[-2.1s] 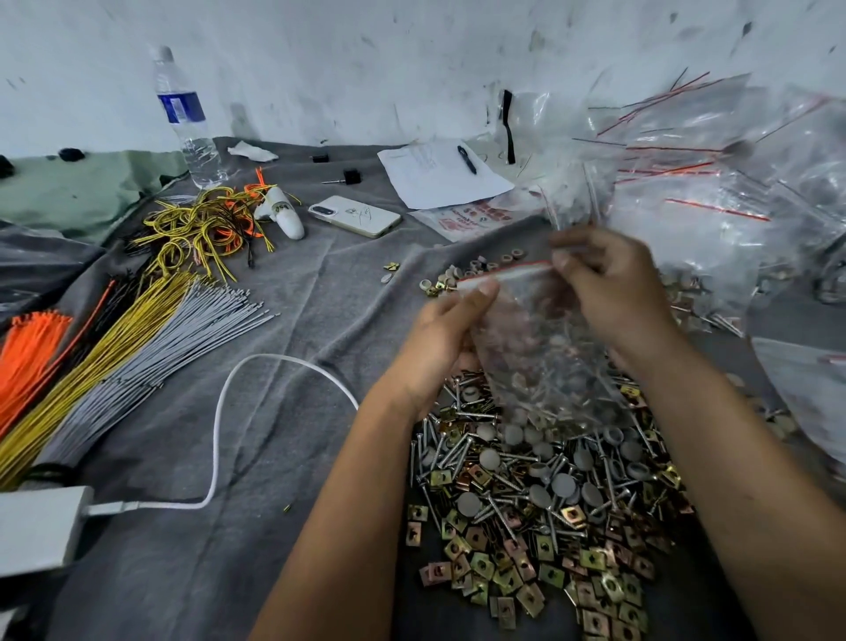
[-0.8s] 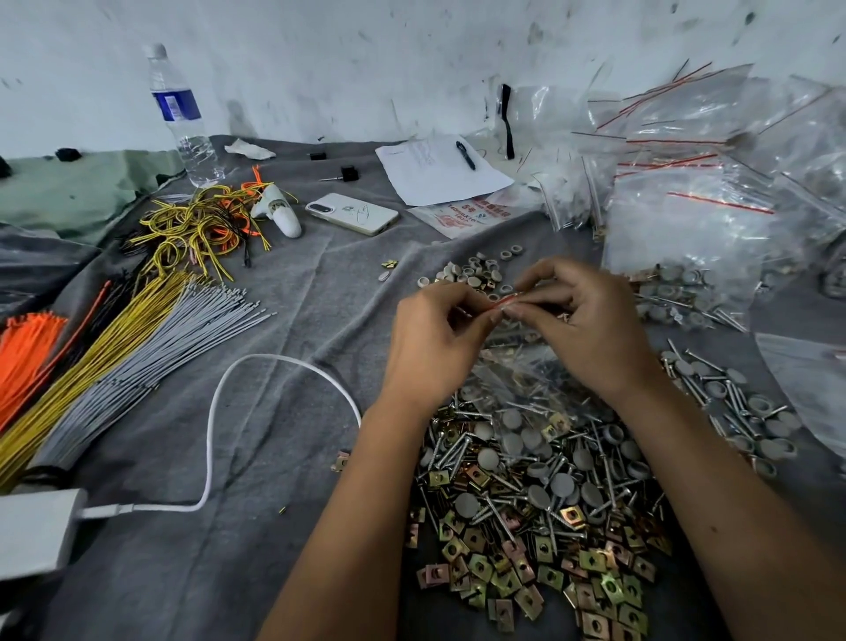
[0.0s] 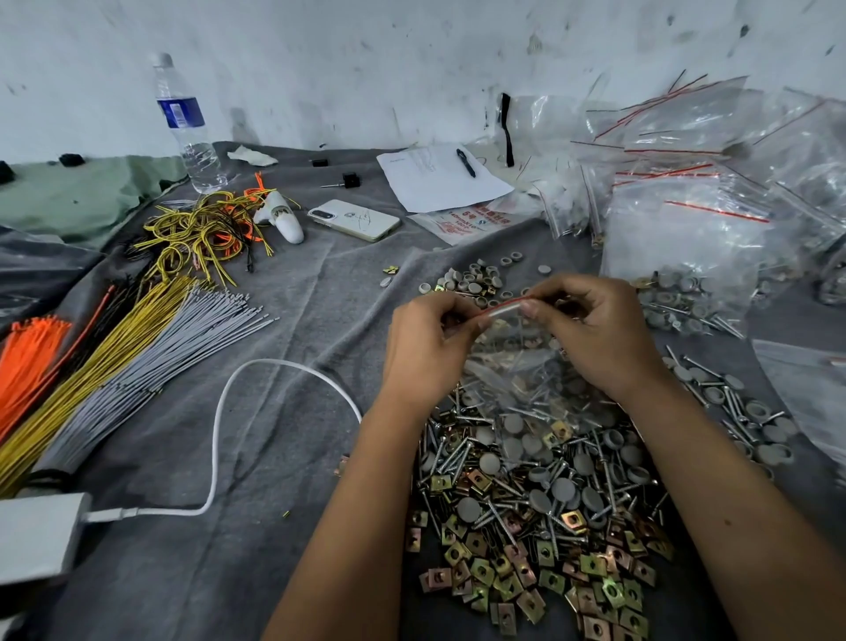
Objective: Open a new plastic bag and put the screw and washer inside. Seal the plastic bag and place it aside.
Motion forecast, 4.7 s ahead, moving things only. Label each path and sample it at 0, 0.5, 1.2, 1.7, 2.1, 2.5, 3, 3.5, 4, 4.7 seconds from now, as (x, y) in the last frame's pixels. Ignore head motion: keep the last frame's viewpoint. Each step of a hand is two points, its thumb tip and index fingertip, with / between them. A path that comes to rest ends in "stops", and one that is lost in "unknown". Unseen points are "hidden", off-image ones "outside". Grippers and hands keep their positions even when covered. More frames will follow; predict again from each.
clear zip bag of hardware: (522, 367) (527, 362) (529, 355) (596, 270) (727, 251) (691, 237) (686, 267) stops
clear zip bag with red strip: (806, 390) (806, 390) (806, 390) (806, 390) (806, 390) (806, 390) outside outside (590, 235) (533, 289)
left hand: (486, 320)/(484, 323) (479, 310)/(478, 310) (465, 300)/(468, 312) (516, 170)/(519, 214) (703, 206)/(687, 180) (701, 270)/(689, 238) outside outside (514, 180)/(517, 181) (542, 332)/(524, 315)
right hand: (522, 306)/(524, 297) (535, 294)/(537, 288) (555, 284)/(557, 283) (652, 175)/(654, 184) (758, 184)/(790, 153) (709, 263)/(695, 239) outside outside (747, 221)/(735, 232) (538, 307)/(536, 321)

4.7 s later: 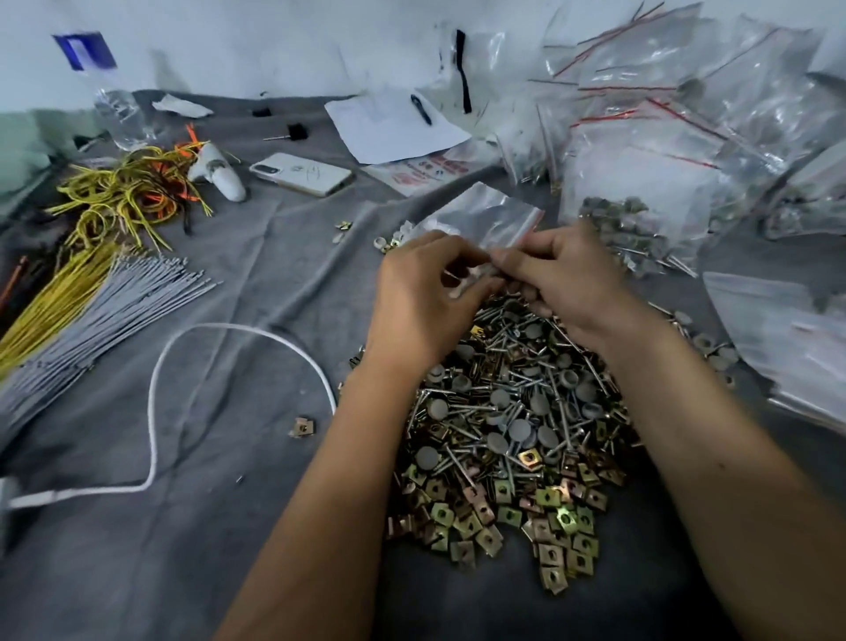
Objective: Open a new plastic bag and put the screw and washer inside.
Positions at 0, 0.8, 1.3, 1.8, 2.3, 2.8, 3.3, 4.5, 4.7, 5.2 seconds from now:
clear zip bag with red strip: (482, 231) (490, 246) (468, 246) (464, 241) (439, 214) (462, 286) (448, 298) (445, 245) stops
left hand: (496, 279)/(478, 263) (467, 264)/(467, 281) (488, 275)/(484, 285) (481, 275)/(481, 290) (508, 283)/(482, 261) (475, 235)/(461, 199) (451, 254)/(452, 236) (498, 255)/(481, 260) (491, 262)/(480, 272) (472, 275)/(479, 284)
right hand: (492, 254)/(491, 268) (499, 247)/(498, 271) (497, 257)/(492, 279) (495, 246)/(493, 274) (509, 244)/(496, 265) (492, 256)/(494, 279) (486, 280)/(471, 280) (492, 258)/(490, 258) (492, 262)/(485, 263) (485, 271)/(485, 272)

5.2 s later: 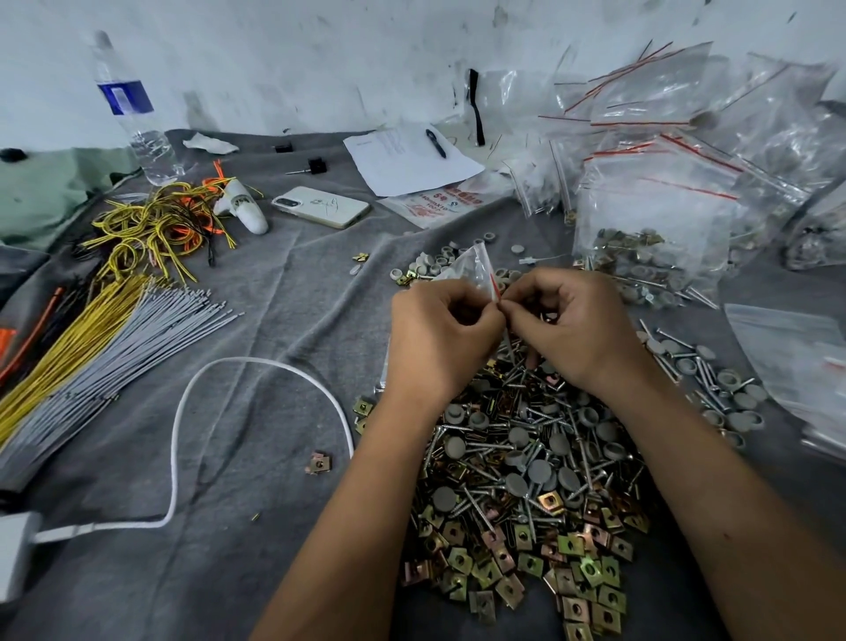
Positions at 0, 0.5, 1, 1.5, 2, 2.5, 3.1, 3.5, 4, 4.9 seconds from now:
clear zip bag with red strip: (463, 280) (473, 280) (490, 273) (362, 272) (407, 276) (454, 320) (452, 307) stops
left hand: (488, 308)/(496, 318) (479, 296)/(472, 313) (450, 284)/(438, 285) (412, 298)/(419, 289) (445, 306)/(451, 307) (465, 286)/(470, 291) (432, 286)/(441, 293) (439, 288)/(447, 290) (456, 291)/(465, 294) (442, 289)/(450, 293)
right hand: (502, 305)/(502, 306) (517, 292)/(522, 293) (563, 266)/(560, 271) (497, 354)/(517, 330) (514, 335)/(518, 328) (492, 300)/(496, 293) (497, 332)/(502, 303) (501, 337)/(512, 326) (492, 318)/(479, 292) (490, 340)/(498, 323)

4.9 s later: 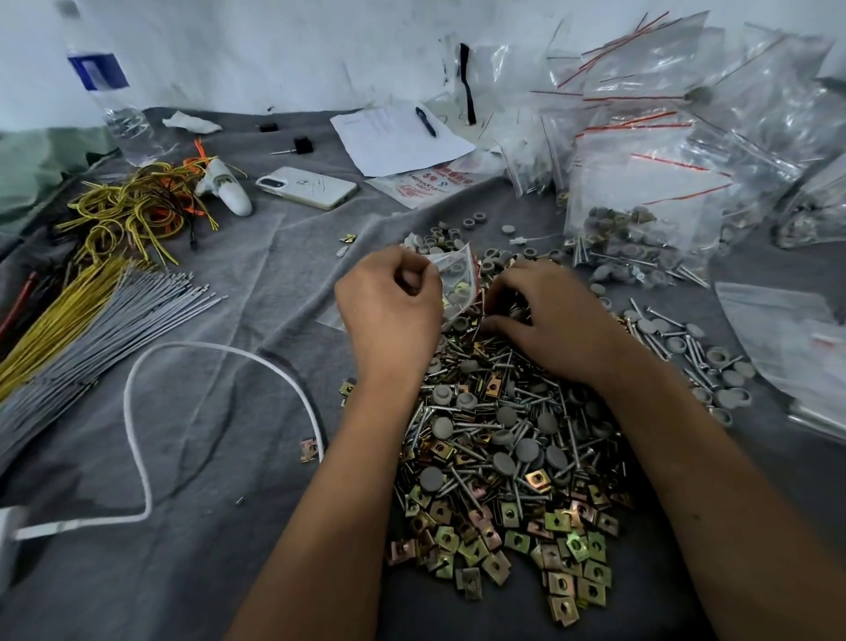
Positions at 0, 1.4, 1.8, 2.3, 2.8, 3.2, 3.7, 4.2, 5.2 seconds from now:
clear zip bag with red strip: (443, 291) (374, 292) (387, 328) (422, 329) (425, 330) (406, 332) (414, 307) (439, 302) (414, 281)
left hand: (430, 268)/(438, 272) (451, 274)/(452, 288) (487, 313)/(498, 291) (261, 254)/(263, 256) (358, 237)/(366, 258) (288, 238)/(307, 257) (264, 225)/(302, 250) (424, 221)/(422, 275) (401, 276)/(412, 286)
right hand: (479, 321)/(487, 303) (481, 301)/(472, 279) (513, 313)/(493, 299) (484, 317)/(478, 293) (476, 317)/(468, 293) (441, 316)/(454, 312) (473, 274)/(461, 259) (474, 277)/(475, 240) (454, 389)/(461, 363)

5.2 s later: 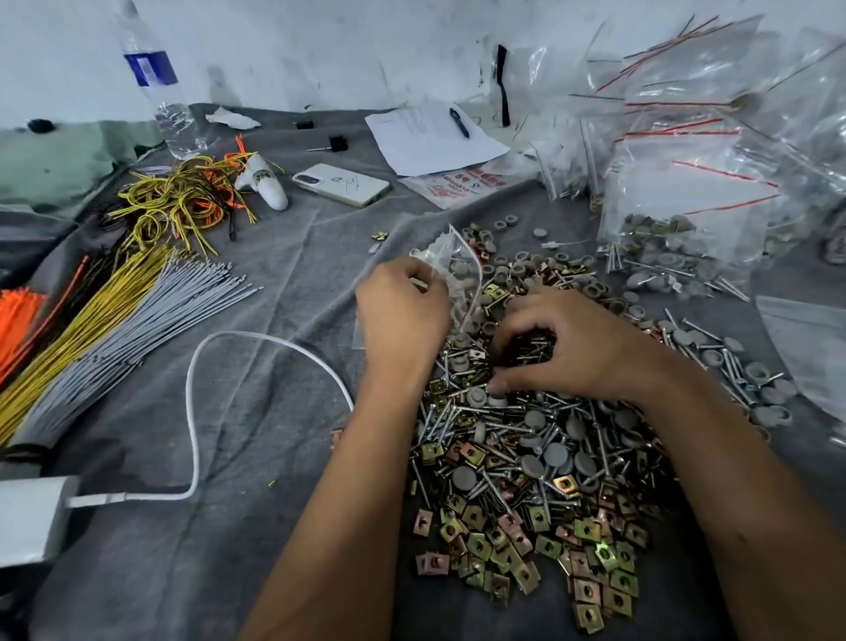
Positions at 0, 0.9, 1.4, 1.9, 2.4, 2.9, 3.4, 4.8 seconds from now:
clear zip bag with red strip: (447, 280) (460, 273) (479, 282) (482, 286) (480, 284) (472, 277) (467, 281) (476, 278)
square brass clip washer: hidden (523, 338) (495, 292) (496, 293) (498, 292) (492, 294) hidden hidden
left hand: (433, 275)/(444, 285) (443, 282)/(450, 288) (468, 283)/(478, 293) (478, 280)/(486, 288) (472, 276)/(480, 287) (460, 272)/(470, 281) (484, 285)/(495, 294) (485, 281)/(494, 289)
right hand: (484, 390)/(490, 364) (509, 337)/(518, 316) (536, 274)/(529, 267) (520, 283)/(527, 253) (520, 285)/(525, 268) (516, 342)/(535, 332) (519, 288)/(521, 277) (516, 284)/(523, 276)

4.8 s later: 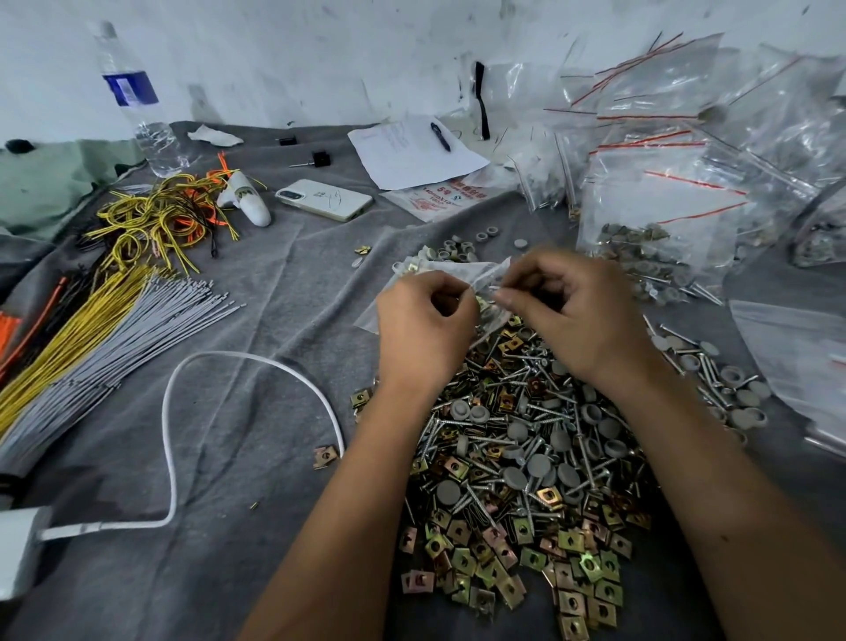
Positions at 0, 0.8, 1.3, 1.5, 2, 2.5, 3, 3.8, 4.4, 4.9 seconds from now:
clear zip bag with red strip: (456, 291) (466, 292) (456, 291) (457, 291) (397, 258) (450, 297) (461, 294) (447, 280) (449, 277) (454, 293)
silver screw: (497, 288) (533, 267) hidden hidden hidden hidden hidden hidden hidden hidden
left hand: (466, 293)/(475, 301) (461, 285)/(467, 294) (464, 290)/(477, 300) (461, 287)/(472, 297) (366, 259)/(382, 264) (454, 297)/(467, 304) (443, 290)/(457, 297) (428, 282)/(441, 286) (429, 285)/(444, 289) (468, 297)/(477, 305)
right hand: (495, 295)/(501, 288) (517, 276)/(523, 258) (494, 307)/(507, 296) (495, 303)/(505, 295) (495, 359)/(510, 354) (498, 300)/(489, 290) (508, 289)/(505, 258) (494, 421)/(492, 401) (505, 365)/(486, 332) (501, 312)/(502, 292)

